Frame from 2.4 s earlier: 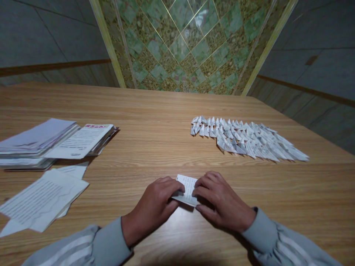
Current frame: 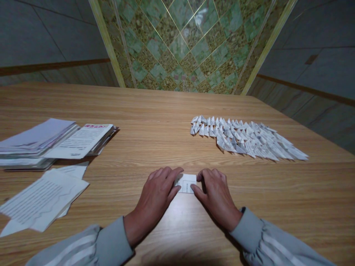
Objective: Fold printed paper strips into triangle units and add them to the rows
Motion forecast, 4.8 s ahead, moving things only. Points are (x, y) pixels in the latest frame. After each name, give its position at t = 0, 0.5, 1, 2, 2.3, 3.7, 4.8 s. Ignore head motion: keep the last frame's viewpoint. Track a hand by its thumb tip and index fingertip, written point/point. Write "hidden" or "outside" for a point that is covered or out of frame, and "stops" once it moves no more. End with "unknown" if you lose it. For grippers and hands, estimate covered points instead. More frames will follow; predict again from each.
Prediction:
left hand: (176, 185)/(183, 173) (184, 194)/(189, 188) (185, 198)/(196, 191) (171, 206)/(177, 198) (178, 198)/(183, 195) (183, 196)/(181, 199) (181, 189)/(177, 192)
right hand: (195, 186)/(198, 184) (194, 186)/(192, 176) (198, 176)/(197, 170) (200, 174)/(197, 172) (204, 170)/(204, 179) (199, 205)/(197, 201) (196, 193)/(198, 195)

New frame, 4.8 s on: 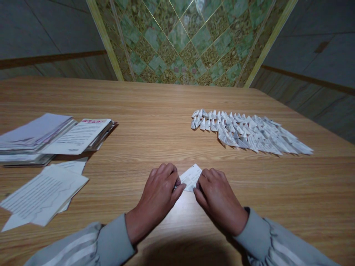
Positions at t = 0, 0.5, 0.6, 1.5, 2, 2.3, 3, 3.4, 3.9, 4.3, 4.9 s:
small white printed paper: (190, 180) (190, 179) (190, 178) (189, 174) (190, 174) (193, 173) (191, 189) (191, 187) stops
left hand: (182, 184)/(178, 186) (182, 184)/(178, 185) (183, 184)/(183, 183) (190, 189)/(187, 188) (182, 180)/(179, 182) (185, 183)/(187, 179) (184, 192)/(187, 192) (186, 196)/(190, 190) (185, 195)/(188, 192) (190, 197)/(189, 198) (185, 192)/(191, 183)
right hand: (196, 188)/(199, 189) (197, 188)/(198, 188) (197, 187)/(198, 188) (190, 185)/(194, 190) (195, 180)/(199, 184) (195, 182)/(199, 186) (200, 201)/(197, 197) (198, 190)/(202, 192) (195, 184)/(199, 186) stops

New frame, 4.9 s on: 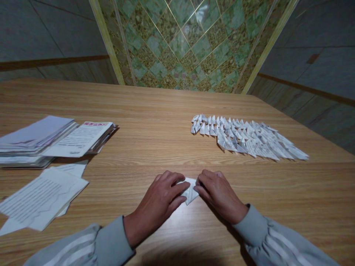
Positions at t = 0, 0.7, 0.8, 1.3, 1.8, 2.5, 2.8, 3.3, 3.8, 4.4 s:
left hand: (185, 196)/(191, 187) (186, 200)/(191, 189) (186, 201)/(192, 185) (185, 200)/(191, 187) (186, 200)/(189, 197) (188, 203)/(191, 198) (191, 202)/(194, 199) (184, 226)/(195, 201) (186, 242)/(195, 201) (194, 233)/(203, 200)
right hand: (194, 187)/(198, 189) (197, 192)/(198, 190) (199, 193)/(198, 190) (196, 189)/(198, 189) (197, 188)/(198, 189) (199, 187)/(200, 183) (201, 184)/(204, 178) (200, 184)/(203, 179) (197, 188)/(194, 183) (200, 190)/(199, 183)

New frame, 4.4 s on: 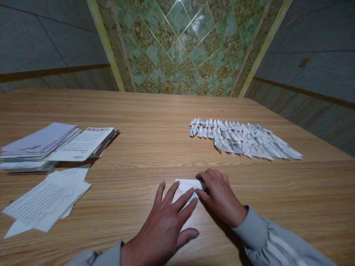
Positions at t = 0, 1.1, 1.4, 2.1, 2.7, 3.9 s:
small white printed paper: (187, 188) (188, 191) (188, 194) (185, 200) (185, 202) (183, 197)
left hand: (193, 232)/(201, 200) (188, 213)/(195, 206) (184, 201)/(185, 197) (185, 208)/(184, 194) (185, 212)/(181, 196) (180, 200)/(179, 169)
right hand: (198, 190)/(197, 184) (198, 189)/(198, 183) (195, 198)/(194, 189) (196, 200)/(193, 195) (195, 201)/(192, 193) (190, 193)/(194, 193)

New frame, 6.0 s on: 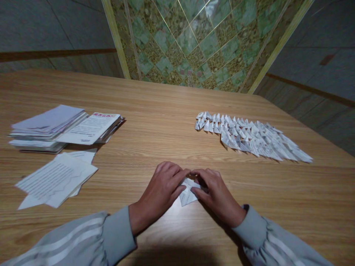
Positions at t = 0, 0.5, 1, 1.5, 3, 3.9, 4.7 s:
small white printed paper: (187, 191) (186, 189) (186, 188) (188, 188) (188, 189) (187, 189) (192, 197)
left hand: (186, 186)/(191, 174) (181, 180)/(181, 182) (181, 184)/(182, 184) (181, 200)/(192, 189) (185, 209)/(187, 186) (172, 187)/(171, 192) (179, 188)/(190, 182)
right hand: (193, 189)/(189, 178) (194, 184)/(196, 189) (194, 189)/(195, 192) (197, 193)/(197, 193) (203, 188)/(207, 192) (202, 185)/(205, 192) (193, 193)/(192, 200)

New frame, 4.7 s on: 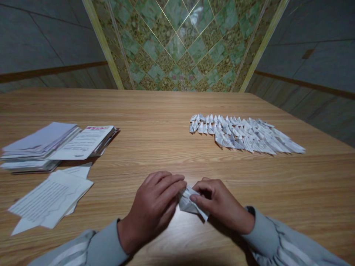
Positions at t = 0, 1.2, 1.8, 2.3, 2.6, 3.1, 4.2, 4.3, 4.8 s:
small white printed paper: (190, 201) (188, 191) (186, 189) (187, 187) stops
left hand: (176, 193)/(186, 186) (180, 192)/(181, 195) (180, 191)/(176, 197) (179, 194)/(176, 198) (178, 194)/(175, 197) (177, 191)/(172, 196) (177, 197)/(191, 192) (178, 200)/(192, 195) (179, 202)/(192, 194)
right hand: (191, 197)/(191, 203) (192, 195)/(189, 188) (190, 187)/(196, 194) (196, 192)/(201, 195) (198, 193)/(204, 198) (199, 189)/(201, 193) (199, 189)/(202, 190) (199, 190)/(202, 188) (193, 189)/(198, 187)

